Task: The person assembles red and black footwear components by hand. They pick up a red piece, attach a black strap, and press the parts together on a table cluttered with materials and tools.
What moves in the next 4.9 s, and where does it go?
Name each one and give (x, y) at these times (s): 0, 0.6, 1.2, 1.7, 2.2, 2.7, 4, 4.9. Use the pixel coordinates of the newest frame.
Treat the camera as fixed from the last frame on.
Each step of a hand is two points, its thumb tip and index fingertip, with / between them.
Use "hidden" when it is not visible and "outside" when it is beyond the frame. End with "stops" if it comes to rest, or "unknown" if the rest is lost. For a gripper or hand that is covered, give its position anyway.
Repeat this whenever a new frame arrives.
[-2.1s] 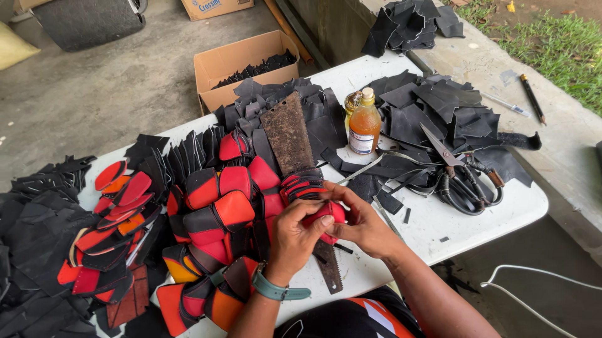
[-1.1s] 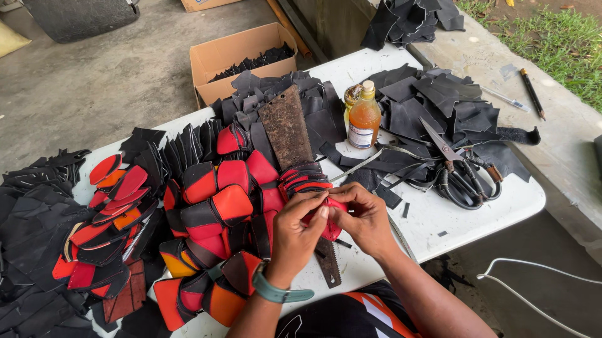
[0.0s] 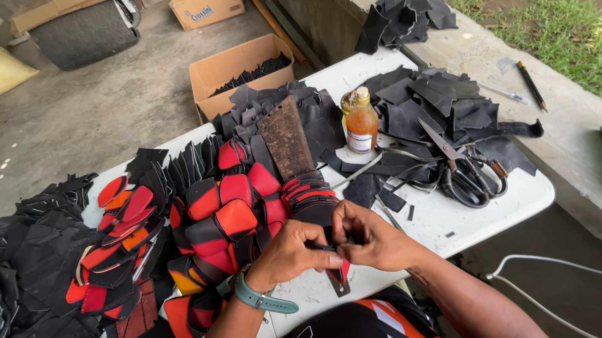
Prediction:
red and black leather shoe piece: (337, 260) (333, 256) (331, 247) (327, 248) (322, 244) (320, 241) (319, 226) (319, 233)
left hand: (339, 261)/(324, 260) (327, 256)/(330, 254) (327, 249)/(322, 248) (325, 252)/(319, 252) (324, 261)/(318, 248) (320, 257)/(305, 249) (313, 229)/(307, 213) (321, 248)/(312, 231)
right hand: (342, 255)/(343, 234) (339, 256)/(335, 240) (337, 245)/(332, 220) (335, 248)/(332, 225) (338, 260)/(328, 220) (333, 259)/(325, 223) (329, 226)/(328, 206) (330, 248)/(327, 220)

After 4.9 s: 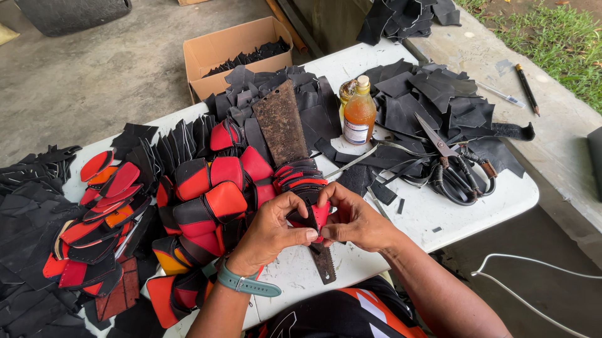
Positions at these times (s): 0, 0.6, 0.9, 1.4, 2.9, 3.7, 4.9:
red and black leather shoe piece: (312, 219) (314, 220) (311, 231) (307, 234) (293, 238) (318, 221) (321, 214)
thin black strap with pale backing: (352, 163) (352, 163) (352, 163) (352, 163) (342, 152) (366, 158) (322, 169)
left hand: (314, 234)/(305, 217) (315, 236)/(304, 207) (312, 249)/(309, 207) (326, 245)/(310, 224) (296, 232)/(292, 217) (307, 177)/(318, 177) (324, 182)/(325, 180)
right hand: (323, 234)/(322, 207) (319, 242)/(315, 212) (326, 233)/(315, 209) (312, 231)/(314, 225) (358, 151)/(355, 146) (372, 144)/(366, 132) (336, 182)/(335, 178)

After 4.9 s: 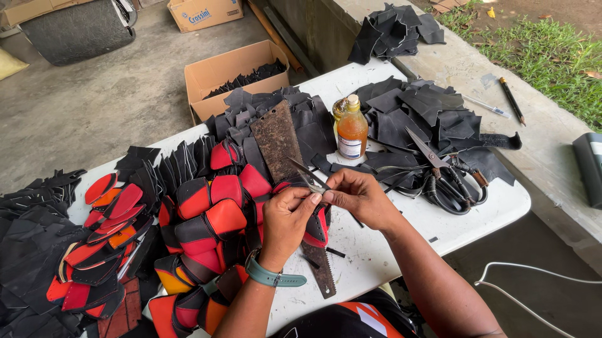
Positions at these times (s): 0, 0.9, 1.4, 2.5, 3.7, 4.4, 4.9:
red and black leather shoe piece: (315, 227) (264, 257) (267, 237) (302, 206) (300, 209) (295, 210) (289, 216)
thin black strap with pale backing: (313, 183) (261, 209) (285, 193) (357, 218) (335, 211) (330, 216) (336, 217)
left hand: (316, 196)/(317, 193) (260, 213)/(262, 213) (253, 196)/(260, 193) (290, 211)/(291, 200) (295, 221)/(285, 208) (295, 219)/(281, 214) (290, 229)/(273, 224)
right hand: (328, 195)/(327, 191) (359, 169)/(369, 146) (328, 216)/(321, 216) (325, 206)/(329, 193) (318, 201)/(317, 198) stops

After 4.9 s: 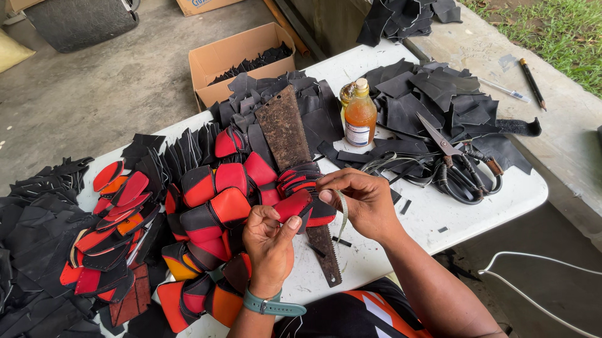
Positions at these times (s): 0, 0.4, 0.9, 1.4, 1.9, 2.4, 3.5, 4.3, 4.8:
red and black leather shoe piece: (295, 207) (290, 212) (296, 220) (298, 223) (297, 224) (297, 226) (296, 257) (293, 275) (293, 272)
thin black strap with pale backing: (343, 208) (324, 216) (344, 226) (309, 223) (309, 223) (309, 224) (312, 264) (304, 282) (304, 276)
left hand: (296, 220)/(279, 216) (298, 223)/(283, 210) (296, 244)/(281, 225) (288, 249)/(282, 223) (302, 241)/(287, 227) (304, 242)/(289, 231) (291, 289)/(274, 251) (277, 308)/(266, 273) (278, 306)/(268, 269)
right hand: (324, 196)/(322, 191) (307, 205)/(304, 203) (320, 218)/(319, 208) (312, 216)/(310, 210) (316, 210)/(316, 205) (317, 208)/(317, 203) (326, 250)/(332, 240) (316, 260)/(317, 260) (316, 257)/(310, 250)

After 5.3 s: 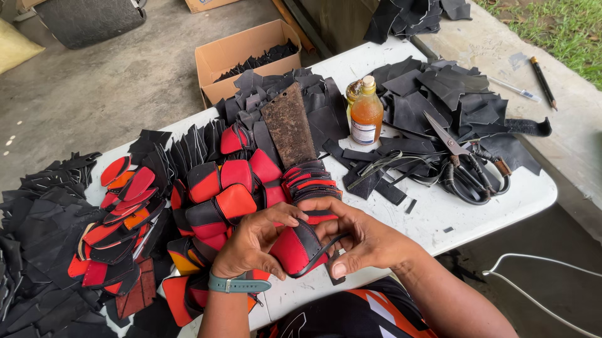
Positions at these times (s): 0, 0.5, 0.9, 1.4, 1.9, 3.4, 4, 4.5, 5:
red and black leather shoe piece: (298, 249) (320, 259) (315, 223) (313, 200) (339, 221) (340, 221) (342, 228) (347, 232) (330, 229)
thin black strap with pale backing: (320, 254) (341, 274) (331, 221) (315, 192) (341, 209) (353, 210) (357, 213) (347, 223) hidden
large black-handled scissors: (465, 161) (465, 161) (465, 161) (485, 157) (440, 174) (428, 224) (421, 228) (424, 193) (414, 193)
left hand: (283, 279)/(295, 223) (293, 294)/(309, 230) (306, 231)/(304, 211) (304, 220)/(298, 195) (337, 236)/(336, 212) (333, 222)/(344, 209) (337, 229)/(350, 215) (339, 245)/(342, 232) (315, 229)/(324, 229)
right hand: (334, 275)/(304, 207) (343, 272)/(301, 217) (409, 183)/(413, 159) (477, 181)/(494, 171) (399, 207)/(410, 188) (418, 236)/(435, 217) (418, 241)/(433, 222) (428, 207)/(435, 183) (417, 208)/(425, 184)

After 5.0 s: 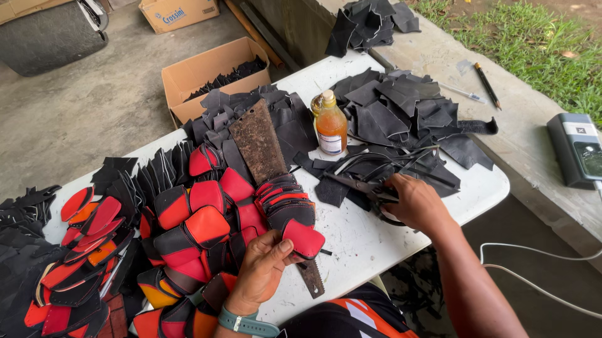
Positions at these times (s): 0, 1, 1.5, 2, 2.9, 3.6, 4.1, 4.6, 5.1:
red and black leather shoe piece: (301, 239) (285, 229) (295, 229) (290, 233) (290, 227) (292, 222) (292, 218) (285, 233) (285, 235)
thin black strap with pale backing: hidden hidden hidden hidden hidden hidden hidden (288, 223) (300, 240)
left hand: (286, 241)/(295, 239) (292, 232)/(292, 224) (286, 231)/(298, 233) (288, 248)/(293, 227) (294, 234)/(295, 212) (296, 223)/(303, 217) (305, 232)/(318, 227) (259, 258)/(285, 221) (280, 243)/(291, 216)
right hand: (383, 209)/(388, 186) (301, 231)/(281, 223) (313, 224)/(292, 216) (316, 218)/(288, 214) (306, 213)/(281, 221) (316, 207)/(291, 207) (313, 206)/(301, 192) (309, 226)/(294, 208) (314, 214)/(285, 208)

